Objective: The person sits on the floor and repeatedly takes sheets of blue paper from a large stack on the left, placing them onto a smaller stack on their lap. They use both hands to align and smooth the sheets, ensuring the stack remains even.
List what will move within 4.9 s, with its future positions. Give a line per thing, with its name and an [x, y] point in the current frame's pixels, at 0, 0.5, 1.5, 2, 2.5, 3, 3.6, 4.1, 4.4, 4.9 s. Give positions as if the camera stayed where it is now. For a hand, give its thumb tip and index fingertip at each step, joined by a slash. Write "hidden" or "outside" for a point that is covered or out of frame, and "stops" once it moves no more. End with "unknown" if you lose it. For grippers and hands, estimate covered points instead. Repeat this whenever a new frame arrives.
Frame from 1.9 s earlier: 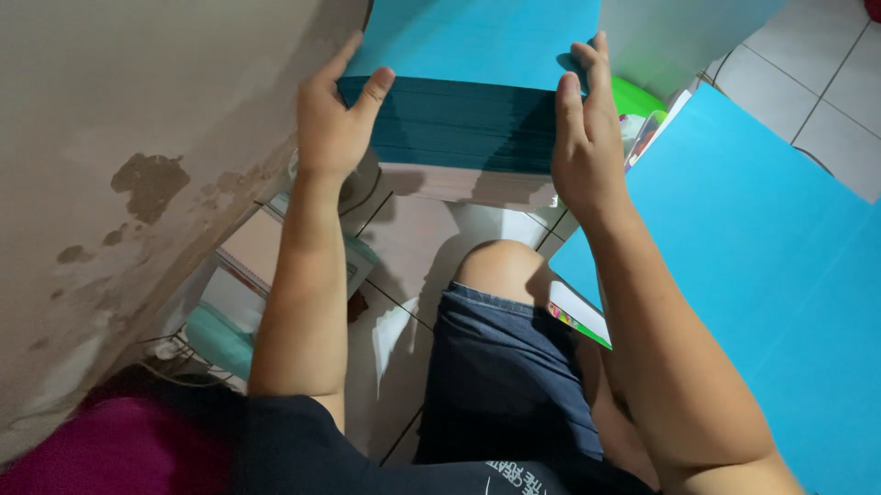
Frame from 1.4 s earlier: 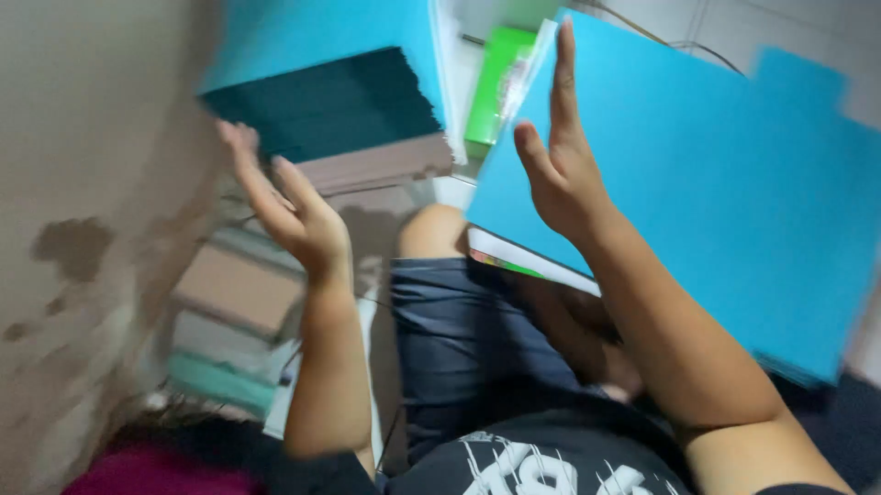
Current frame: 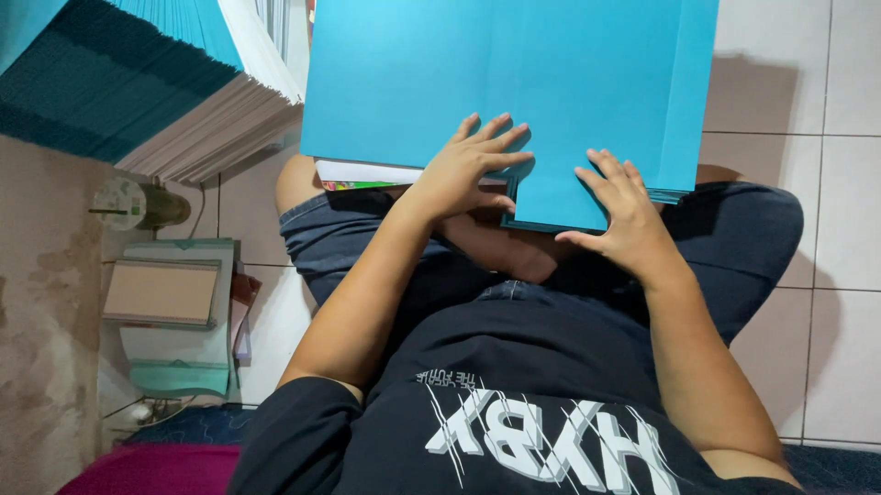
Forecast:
blue paper folder: [509, 83] [505, 65] [493, 31] [496, 62] [492, 12] [499, 65] [500, 86] [495, 78] [494, 76] [447, 84]
flat stack of unfolded blue sheets: [509, 91] [509, 91] [484, 46] [483, 82] [488, 31] [510, 71] [496, 89] stops
left hand: [516, 214]/[532, 156] [518, 171]/[533, 148] [499, 147]/[525, 115] [485, 130]/[524, 101] [483, 129]/[528, 100] [501, 187]/[532, 158] [534, 234]/[542, 172] [538, 212]/[557, 169] [521, 241]/[553, 166] [517, 229]/[550, 180]
right hand: [560, 240]/[575, 170] [574, 167]/[587, 123] [633, 139]/[592, 93] [627, 143]/[596, 76] [613, 103]/[597, 73] [621, 165]/[605, 140] [591, 227]/[590, 166] [548, 197]/[555, 148] [628, 159]/[667, 116] [580, 189]/[591, 145]

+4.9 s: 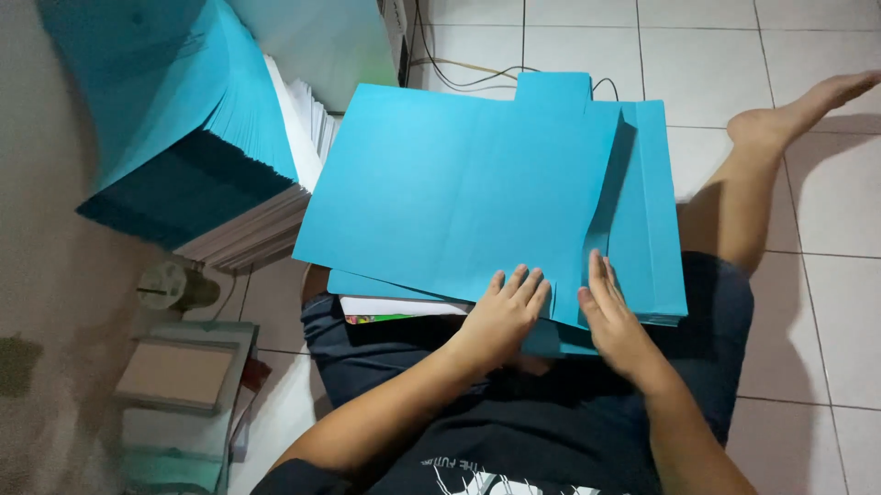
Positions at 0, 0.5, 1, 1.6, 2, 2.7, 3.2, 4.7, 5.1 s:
blue paper folder: [465, 199] [462, 196] [460, 190] [491, 212] [579, 278] [502, 220] [502, 210] [504, 219] [508, 220]
left hand: [527, 325]/[556, 282] [540, 324]/[582, 295] [541, 360]/[570, 290] [550, 321]/[572, 314] [420, 312]/[423, 299] [501, 269]/[495, 231] [468, 199]/[438, 162] [412, 208]/[393, 176] [468, 297]/[452, 245]
right hand: [583, 291]/[590, 254] [583, 227]/[605, 191] [593, 156]/[614, 126] [682, 240]/[678, 210] [686, 261]/[682, 251] [548, 230]/[552, 193] [535, 186]/[562, 151] [571, 186]/[588, 154] [597, 243]/[640, 200]

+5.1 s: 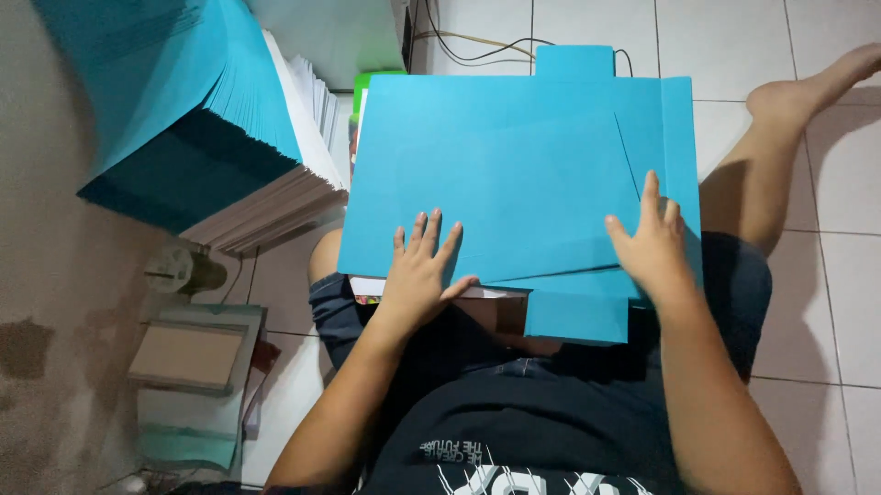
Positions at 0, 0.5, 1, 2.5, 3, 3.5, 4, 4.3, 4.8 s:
blue paper folder: [516, 199] [503, 179] [138, 119] [145, 100] stops
blue paper folder: [509, 99] [509, 99] [509, 99] [509, 99] [515, 186] [517, 190] [519, 182] [521, 179] [519, 170]
left hand: [476, 279]/[460, 226] [357, 290]/[369, 266] [38, 172]/[53, 216] [190, 208]/[144, 185] [552, 313]/[568, 251] [526, 325]/[567, 249] [550, 290]/[566, 262] [554, 290]/[556, 270] [558, 274]/[575, 241]
right hand: [608, 223]/[654, 177] [652, 167]/[628, 136] [287, 152]/[262, 82] [337, 182]/[322, 119] [587, 293]/[585, 265] [581, 341]/[583, 267] [611, 300]/[609, 287] [627, 279]/[623, 268] [621, 257]/[625, 234]

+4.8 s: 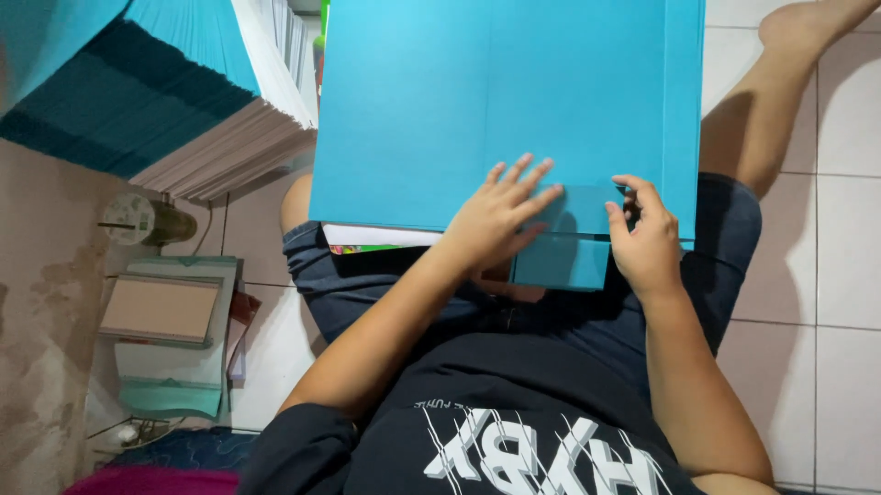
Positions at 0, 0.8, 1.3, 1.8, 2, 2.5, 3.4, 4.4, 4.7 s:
blue paper folder: [507, 110] [496, 134] [496, 125] [491, 127] [494, 137] [484, 131] [457, 94] [452, 96] [513, 162]
left hand: [543, 225]/[563, 189] [529, 208]/[541, 167] [529, 207]/[540, 166] [540, 225]/[558, 188] [537, 235]/[557, 197] [525, 222]/[541, 199] [551, 226]/[590, 198] [572, 218]/[592, 192] [551, 303]/[595, 308]
right hand: [611, 206]/[616, 181] [534, 211]/[549, 167] [547, 206]/[563, 160] [699, 209]/[719, 173] [721, 219]/[730, 191] [666, 231]/[685, 194] [593, 176]/[611, 128] [616, 182]/[617, 143] [746, 165]/[721, 181]

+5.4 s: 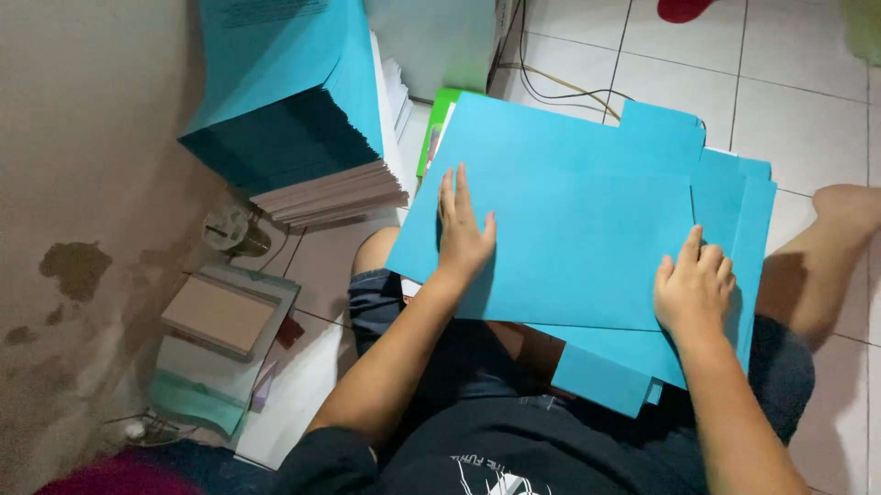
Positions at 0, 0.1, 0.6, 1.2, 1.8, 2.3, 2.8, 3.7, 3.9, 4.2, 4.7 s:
blue paper folder: [575, 250] [574, 248] [574, 254] [590, 248] [602, 249] [588, 241] [588, 248] [237, 101] [182, 60] [192, 53] [210, 57]
left hand: [487, 212]/[462, 167] [527, 257]/[512, 210] [524, 219]/[503, 179] [537, 211]/[520, 177] [552, 224]/[556, 189] [529, 316]/[522, 257] [494, 327]/[513, 268] [177, 118]/[140, 85] [142, 67]/[110, 36] [196, 117]/[201, 101] [198, 115]/[189, 103]
right hand: [666, 259]/[701, 228] [664, 261]/[687, 235] [640, 258]/[670, 225] [630, 204]/[657, 174] [561, 221]/[572, 184] [649, 242]/[681, 212] [644, 234]/[674, 203] [403, 160]/[378, 126] [308, 57]/[271, 34] [289, 91]/[287, 61] [304, 81]/[319, 65]

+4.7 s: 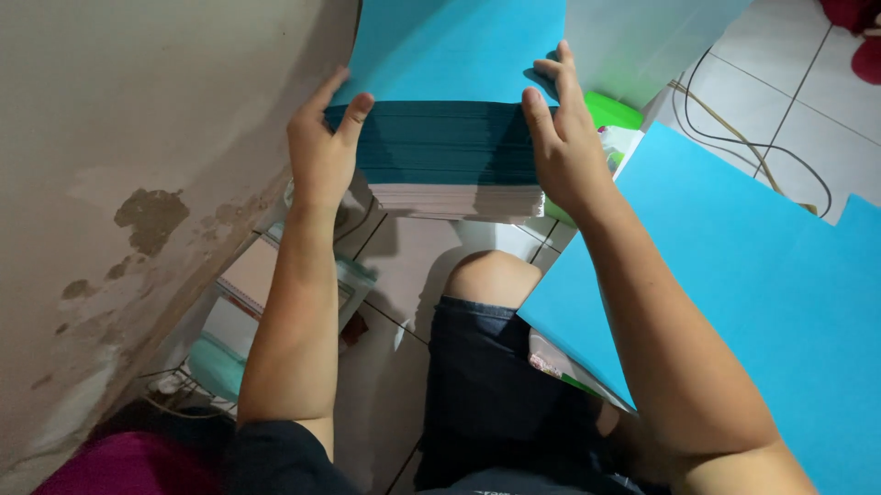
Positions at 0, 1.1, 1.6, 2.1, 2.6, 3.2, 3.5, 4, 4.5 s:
blue paper folder: [454, 49] [703, 167] stops
blue paper folder: [743, 289] [689, 291] [688, 296] [693, 296] [688, 298] [681, 298] [683, 291] [689, 285] [691, 280]
left hand: [369, 96]/[346, 67] [700, 456]/[758, 433] [712, 468]/[763, 432] [709, 468]/[746, 429] [712, 468]/[745, 431] [740, 456]/[768, 417] [732, 442]/[763, 429] [725, 429]/[760, 421] [724, 460]/[750, 413]
right hand: [529, 96]/[534, 68] outside/[779, 486] outside outside outside [802, 484]/[840, 465] [752, 441]/[799, 414] [795, 447]/[860, 428] outside

